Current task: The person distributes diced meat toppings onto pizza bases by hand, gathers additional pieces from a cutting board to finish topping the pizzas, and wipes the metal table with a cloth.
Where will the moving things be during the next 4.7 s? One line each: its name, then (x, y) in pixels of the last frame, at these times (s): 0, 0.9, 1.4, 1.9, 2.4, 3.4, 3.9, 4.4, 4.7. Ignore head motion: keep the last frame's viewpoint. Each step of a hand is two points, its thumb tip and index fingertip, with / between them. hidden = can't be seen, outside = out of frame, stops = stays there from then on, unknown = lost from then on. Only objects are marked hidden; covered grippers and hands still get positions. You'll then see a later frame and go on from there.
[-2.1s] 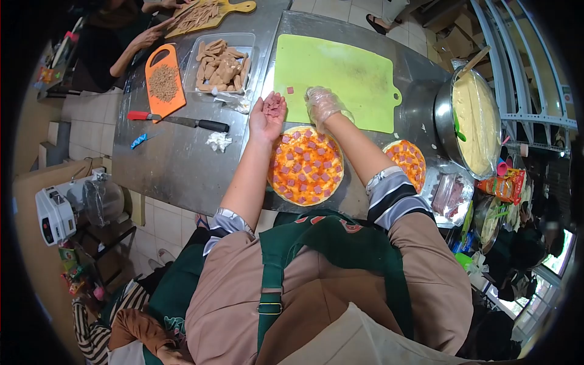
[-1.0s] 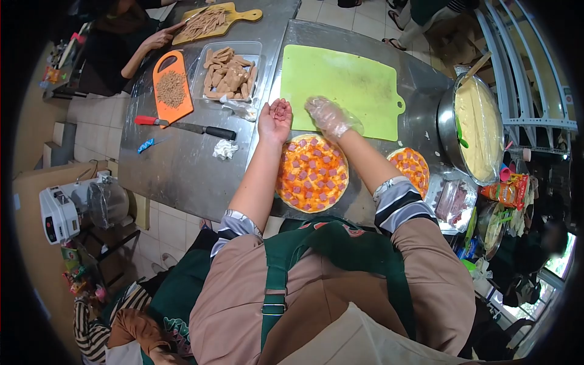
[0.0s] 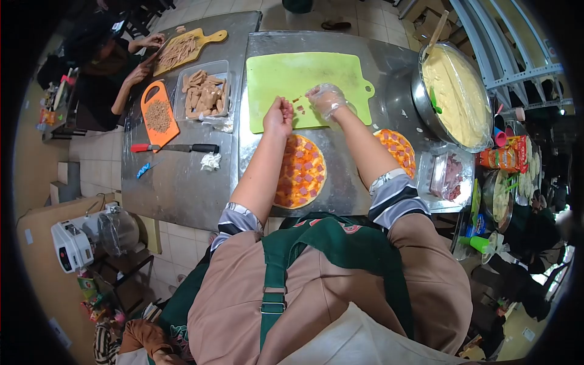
handful of diced pink meat: (287, 112) (281, 114) (297, 120) (315, 126) (333, 134) (384, 168) (356, 184) (358, 185) (368, 182)
left hand: (277, 97)/(284, 99) (275, 98)/(283, 103) (305, 106)/(300, 110) (305, 112)/(298, 112) (342, 120)/(343, 119) (383, 150)/(396, 152) (361, 173)/(360, 166) (359, 172)/(362, 169) (360, 164)/(376, 166)
right hand: (308, 99)/(309, 97) (306, 104)/(307, 103) (402, 127)/(400, 127) (398, 158)/(401, 159) (403, 159)/(405, 159) (398, 166)/(395, 163) (402, 169)/(404, 167) (410, 166)/(409, 165) (405, 173)/(405, 173)

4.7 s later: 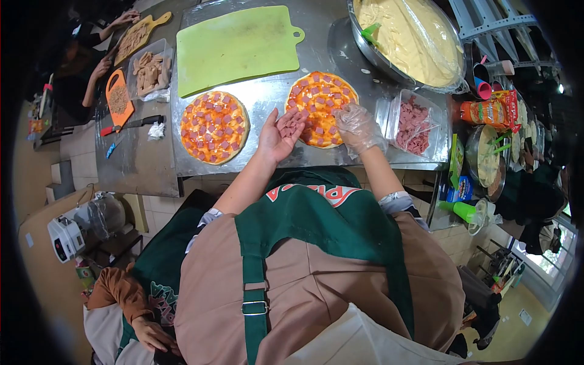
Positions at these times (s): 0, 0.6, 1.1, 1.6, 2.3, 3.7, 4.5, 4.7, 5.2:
handful of diced pink meat: (288, 129) (302, 127) (291, 134) (281, 127) (295, 130) (292, 155) (283, 145) (281, 142) (264, 123)
left hand: (277, 110)/(297, 110) (284, 102)/(318, 104) (279, 115)/(301, 114) (278, 114)/(286, 106) (274, 103)/(309, 101) (301, 142)/(301, 141) (301, 129)/(302, 130) (281, 124)/(286, 126) (254, 111)/(264, 111)
right hand: (339, 117)/(342, 117) (306, 130)/(307, 119) (332, 109)/(330, 106) (333, 127)/(331, 119) (306, 134)/(301, 123) (320, 125)/(321, 130) (317, 128)/(318, 126) (323, 120)/(325, 119) (329, 130)/(325, 122)

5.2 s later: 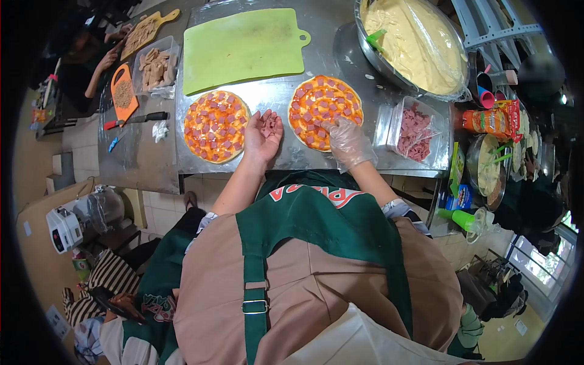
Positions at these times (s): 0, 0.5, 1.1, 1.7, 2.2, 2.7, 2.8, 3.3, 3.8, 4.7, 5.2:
handful of diced pink meat: (267, 124) (394, 118) hidden hidden hidden hidden hidden hidden hidden hidden hidden
crumpled white cloth: (160, 130) (160, 130) (160, 130) (160, 130) (158, 125) (173, 146) (172, 159) (161, 159) (149, 117) (316, 111) hidden
crumpled white plastic wrap: (164, 93) (164, 93) (164, 93) (164, 93) (164, 93) (164, 93) (161, 96) (152, 114) (149, 115) (321, 118) hidden
left hand: (257, 112)/(268, 113) (392, 98)/(397, 112) (436, 162)/(434, 150) (415, 142)/(433, 135) (159, 130)/(148, 123) (164, 147)/(158, 145) (162, 160)/(158, 158) (138, 166)/(142, 160) (119, 154)/(132, 133) (257, 105)/(268, 108) (288, 86)/(302, 96)
right hand: (331, 134)/(328, 126) (401, 165)/(400, 159) (438, 179)/(439, 175) (439, 145)/(440, 138) (331, 85)/(328, 77) (157, 110)/(150, 108) (157, 108)/(153, 104) (144, 123)/(144, 117) (139, 126)/(133, 121) (323, 135)/(321, 125) (376, 138)/(385, 125)

